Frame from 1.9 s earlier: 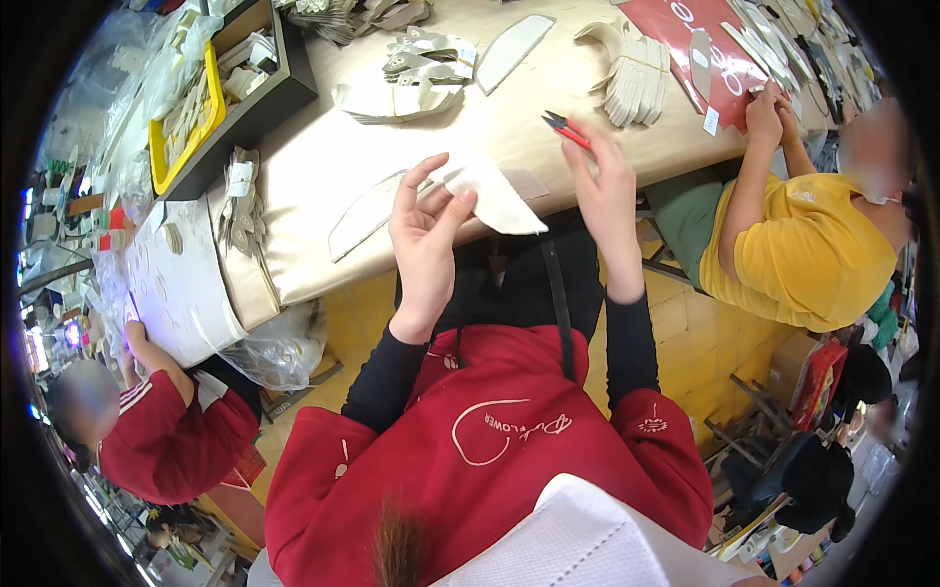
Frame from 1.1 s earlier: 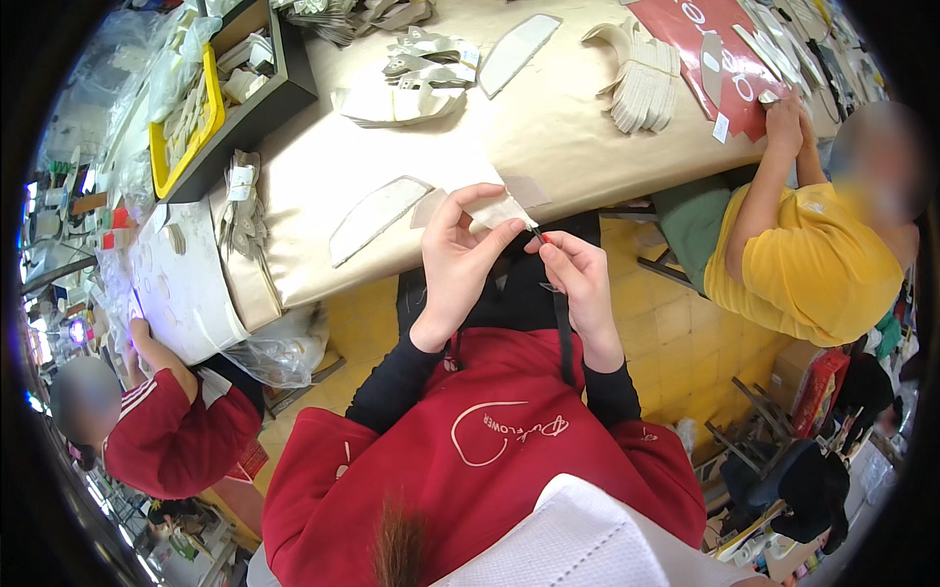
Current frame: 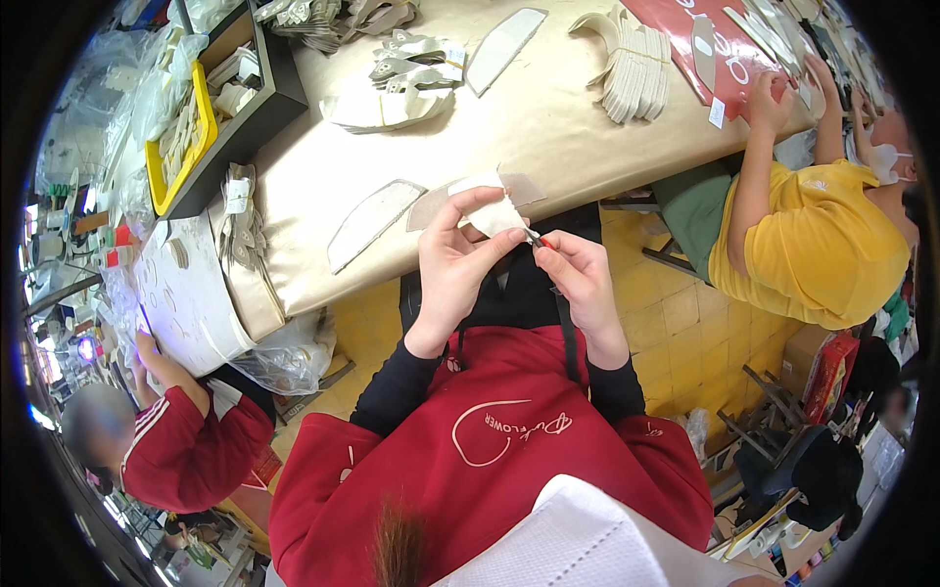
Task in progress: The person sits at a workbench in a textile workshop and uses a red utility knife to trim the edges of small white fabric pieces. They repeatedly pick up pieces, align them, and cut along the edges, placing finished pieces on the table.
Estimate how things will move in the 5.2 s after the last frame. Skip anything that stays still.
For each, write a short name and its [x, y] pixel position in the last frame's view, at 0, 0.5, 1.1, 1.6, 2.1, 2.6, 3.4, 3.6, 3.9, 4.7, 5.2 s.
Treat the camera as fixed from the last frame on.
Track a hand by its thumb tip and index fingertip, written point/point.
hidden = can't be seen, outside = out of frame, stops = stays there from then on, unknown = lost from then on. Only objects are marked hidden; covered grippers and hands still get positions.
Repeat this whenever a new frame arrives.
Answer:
white fabric piece: [491, 205] [498, 212] [508, 217] [501, 207] [500, 208] [502, 212] [502, 218] [502, 221] [501, 220] [506, 211] [512, 212]
left hand: [516, 232]/[499, 189] [525, 241]/[509, 194] [533, 254]/[519, 205] [523, 236]/[509, 189] [528, 240]/[509, 186] [513, 236]/[501, 197] [519, 244]/[506, 199] [518, 244]/[506, 199] [520, 243]/[507, 198] [530, 251]/[518, 208] [535, 256]/[524, 214]

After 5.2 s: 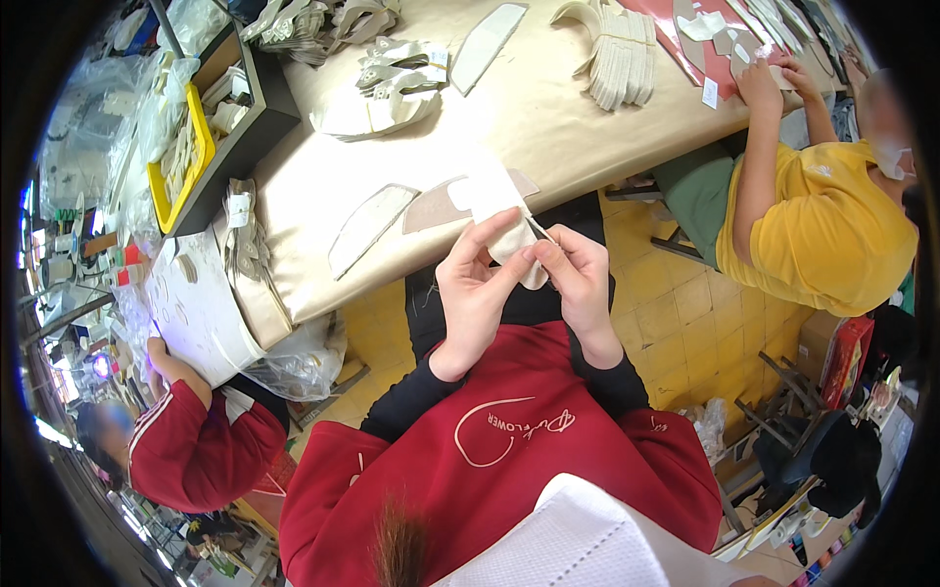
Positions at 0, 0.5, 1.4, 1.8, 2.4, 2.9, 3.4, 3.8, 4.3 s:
white fabric piece: [501, 208] [500, 207] [496, 208] [498, 209] [507, 229] [507, 219] [506, 219] [511, 221] [519, 238]
left hand: [526, 251]/[514, 209] [514, 240]/[509, 211] [523, 246]/[515, 225] [525, 249]/[519, 227] [520, 249]/[516, 221] [526, 251]/[521, 221] [524, 251]/[518, 220] [534, 256]/[530, 231] [538, 263]/[531, 223]

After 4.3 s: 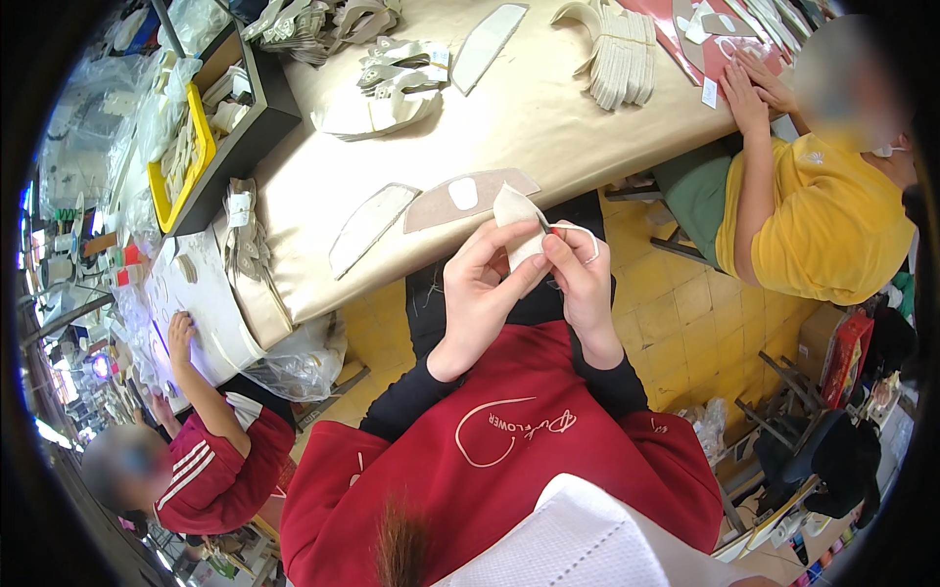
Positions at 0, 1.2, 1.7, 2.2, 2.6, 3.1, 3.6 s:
white fabric piece: [521, 236] [517, 255] [520, 250] [517, 250] [518, 252] [518, 250] [522, 259]
left hand: [540, 261]/[533, 221] [516, 243]/[510, 220] [523, 249]/[516, 224] [526, 253]/[517, 216] [525, 258]/[511, 215] [525, 258]/[511, 216] [528, 260]/[526, 233]

